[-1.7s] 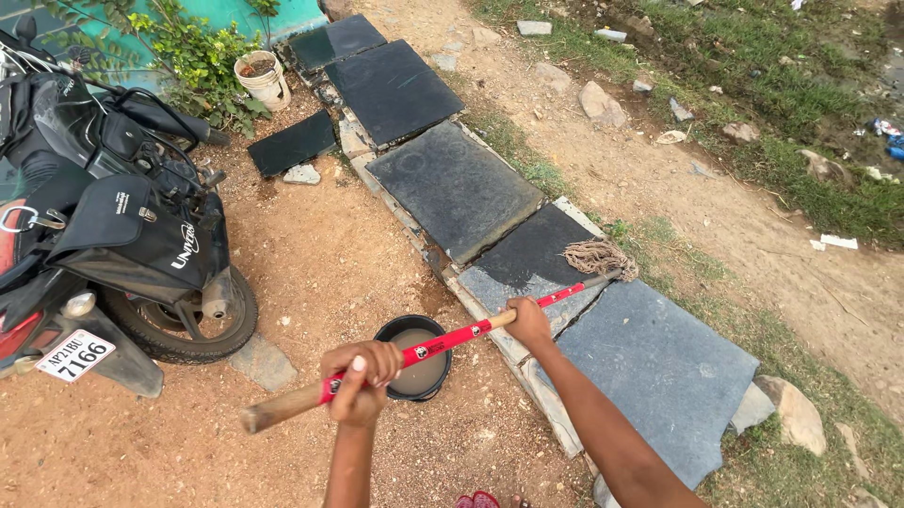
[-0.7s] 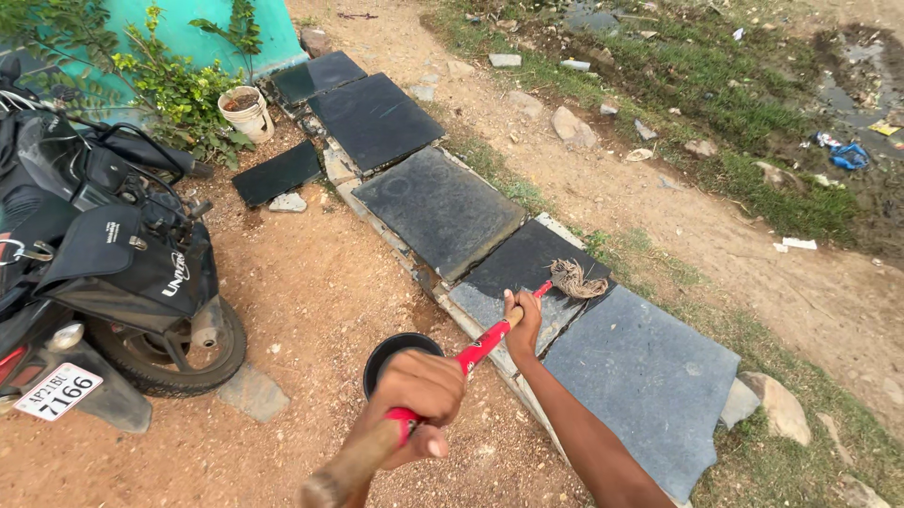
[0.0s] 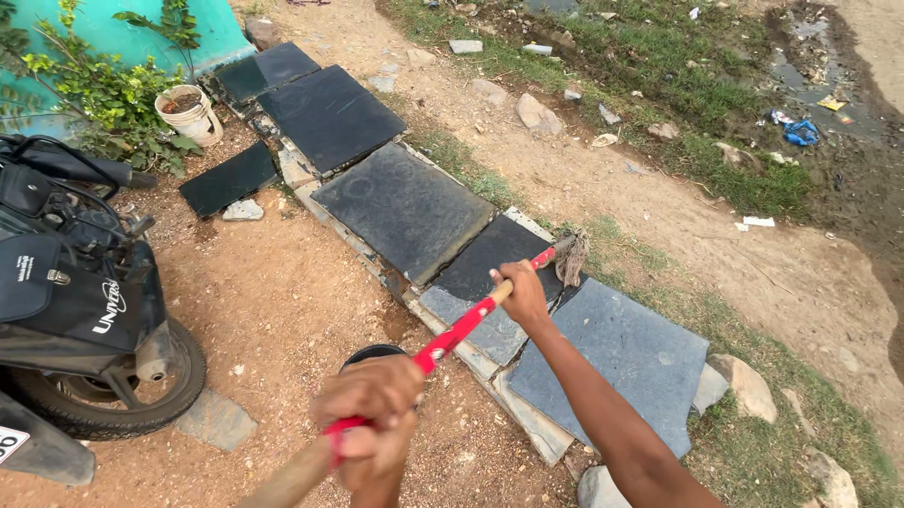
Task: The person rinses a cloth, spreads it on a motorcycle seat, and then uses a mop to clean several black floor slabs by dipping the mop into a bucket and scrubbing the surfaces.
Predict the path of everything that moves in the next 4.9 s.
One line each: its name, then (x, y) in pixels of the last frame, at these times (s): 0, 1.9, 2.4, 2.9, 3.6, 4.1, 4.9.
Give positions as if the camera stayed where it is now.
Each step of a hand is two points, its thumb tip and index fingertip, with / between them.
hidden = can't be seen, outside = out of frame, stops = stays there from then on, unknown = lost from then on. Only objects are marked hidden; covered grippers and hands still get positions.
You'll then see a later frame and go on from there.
red-handled string mop: (501, 292) (473, 320) (402, 323) (341, 375) (267, 395) (310, 441) (485, 428)
left hand: (349, 448)/(384, 426) (314, 397)/(346, 393) unknown
right hand: (492, 274)/(508, 284) (490, 327)/(493, 319) (435, 318)/(439, 313) (382, 380)/(383, 376) (314, 380)/(306, 368) (352, 414)/(345, 402) (484, 394)/(487, 388)

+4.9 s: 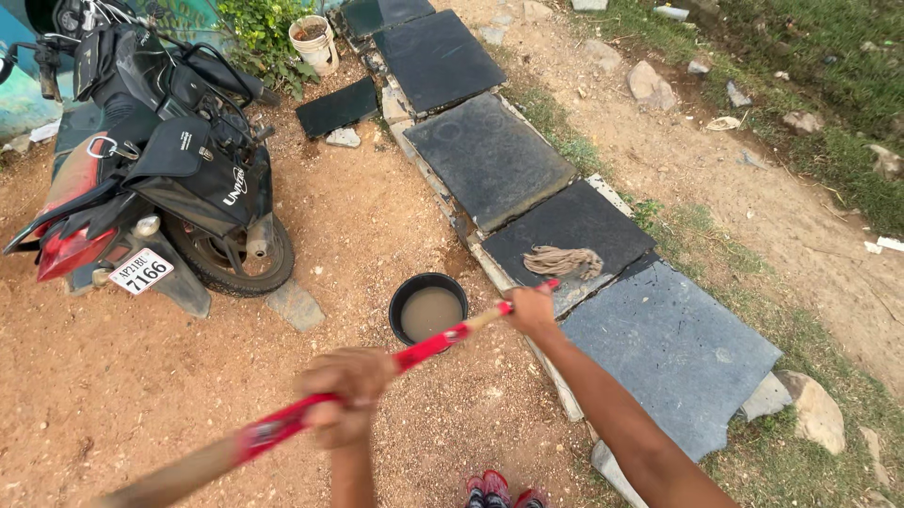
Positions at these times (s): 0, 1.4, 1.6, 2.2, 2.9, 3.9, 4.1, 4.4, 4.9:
red-handled string mop: (487, 316) (385, 369) (366, 392) (451, 416) (587, 336) (640, 360) (640, 373) (582, 372) (513, 373)
left hand: (320, 415)/(347, 408) outside outside outside (549, 408)/(537, 397) (494, 318)/(505, 339) (471, 318)/(489, 344) (299, 386)/(331, 390) (314, 438)/(330, 451)
right hand: (500, 311)/(504, 307) (418, 343)/(418, 332) (405, 360)/(407, 347) (494, 392)/(494, 389) (596, 313)/(595, 306) (626, 353)/(634, 353) (636, 369)/(642, 371) (587, 364)/(594, 364) (507, 368)/(513, 350)

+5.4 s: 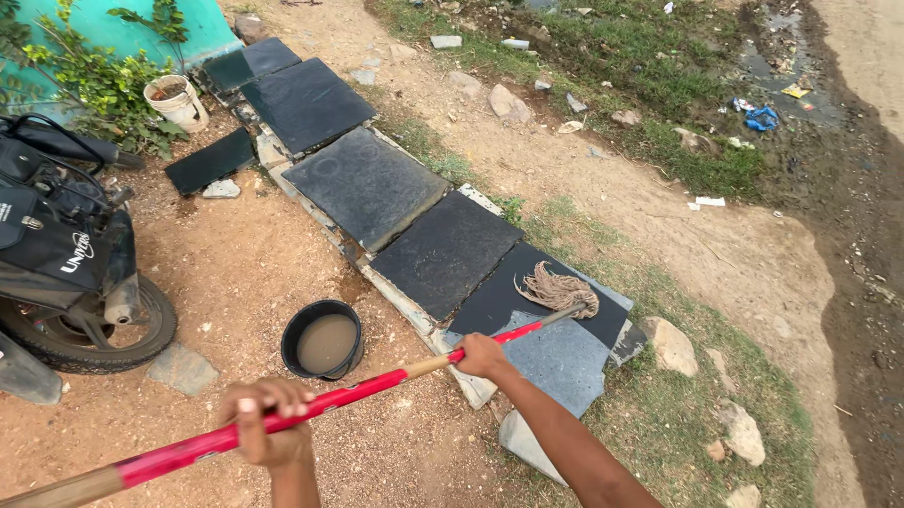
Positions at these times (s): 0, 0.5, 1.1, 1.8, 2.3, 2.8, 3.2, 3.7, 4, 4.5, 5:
red-handled string mop: (438, 363) (451, 368) (314, 435) (311, 446) (392, 383) (445, 385) (521, 337) (545, 335) (509, 367) (503, 387) (561, 373)
left hand: (251, 398)/(268, 406) (271, 417)/(303, 429) outside (210, 474)/(228, 507) (334, 355)/(353, 376) (389, 347)/(407, 369) (511, 290)/(511, 319) (555, 296)/(542, 327) (508, 340)/(504, 376) (505, 336)/(505, 372) (605, 291)/(590, 331)
right hand: (458, 360)/(460, 359) (473, 358)/(475, 358) (346, 425)/(354, 408) (350, 420)/(354, 405) (397, 382)/(409, 377) (450, 388)/(458, 371) (519, 347)/(527, 347) (543, 346)/(545, 338) (512, 375)/(520, 359) (495, 392)/(514, 380) (538, 386)/(554, 386)

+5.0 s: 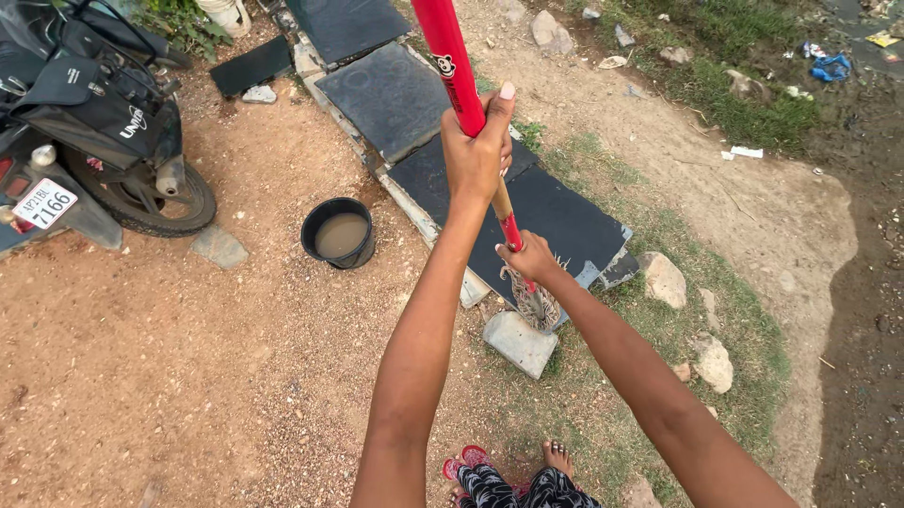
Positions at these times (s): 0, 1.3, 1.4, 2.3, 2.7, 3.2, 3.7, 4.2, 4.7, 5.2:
red-handled string mop: (504, 212) (576, 166) (546, 156) (450, 116) (451, 112) (398, 32) outside (182, 21) (244, 137) (282, 287)
left hand: (511, 88)/(502, 131) (585, 119)/(581, 152) (551, 90)/(545, 128) (465, 112)/(456, 101) (464, 117)/(458, 113) (413, 39)/(414, 42) outside outside (323, 195)/(324, 200) (358, 235)/(351, 231)
right hand: (498, 248)/(514, 252) (573, 182)/(574, 179) (544, 175)/(541, 172) (463, 169)/(475, 165) (470, 170)/(474, 162) (445, 113)/(452, 116) (312, 9)/(317, 20) (226, 77)/(239, 91) (275, 158)/(274, 159) (306, 192)/(299, 187)

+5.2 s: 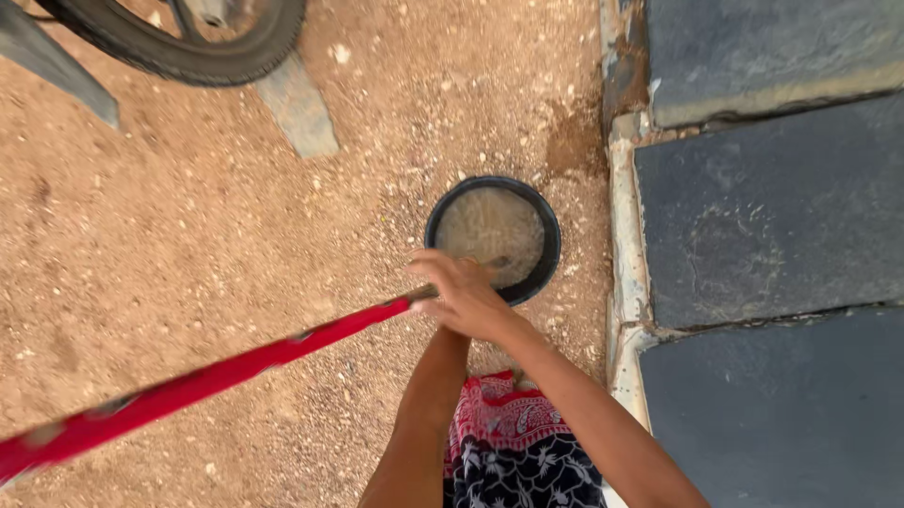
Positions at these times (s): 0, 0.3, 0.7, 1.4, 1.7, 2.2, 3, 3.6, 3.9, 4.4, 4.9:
red-handled string mop: (325, 334) (304, 383) (394, 355) (360, 382) (354, 389) (362, 389) (395, 398) (446, 384) (421, 411) (428, 437) (434, 387)
left hand: (476, 288)/(471, 264) (437, 315)/(454, 297) (378, 378)/(389, 352) (458, 288)/(458, 288) (426, 313)/(436, 296) (435, 313)/(441, 298) (430, 362)/(438, 337) (418, 413)/(412, 427) (414, 287)/(430, 296) (432, 322)/(453, 315) (413, 300)/(428, 304)
right hand: (418, 304)/(411, 271) (519, 310)/(525, 306) (527, 284)/(527, 289) (534, 287)/(528, 292) (533, 289)/(527, 292) (532, 291)/(525, 294) (509, 286)/(501, 291) (497, 300)/(475, 314) (462, 331)/(435, 350) (427, 456)/(390, 474) (495, 414)/(470, 394)

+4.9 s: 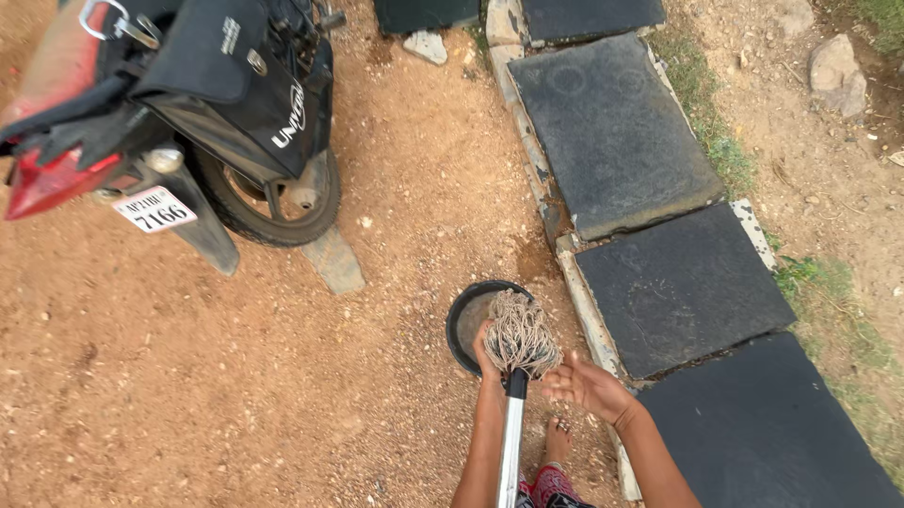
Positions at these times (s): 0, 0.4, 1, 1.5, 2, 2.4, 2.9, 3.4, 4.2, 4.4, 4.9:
red-handled string mop: (517, 381) (509, 392) (532, 388) (553, 376) (575, 368) (587, 404) (594, 391) (588, 363) (525, 363) (528, 363) (567, 403)
left hand: (489, 325)/(499, 325) (477, 330)/(487, 320) (519, 366)/(495, 328) (568, 344)/(496, 313) (594, 391)/(561, 323) (547, 411)/(527, 344) (644, 420)/(586, 353) (632, 370)/(596, 336) (486, 369)/(507, 334) (478, 373)/(497, 340) (541, 442)/(506, 341)
right hand: (567, 359)/(545, 365) (547, 313)/(493, 311) (506, 295)/(525, 269) (515, 286)/(524, 240) (570, 255)/(570, 249) (634, 240)/(594, 206) (534, 257)/(528, 218) (530, 259)/(516, 253) (621, 261)/(587, 208) (642, 241)/(596, 206) (663, 192)/(668, 178)

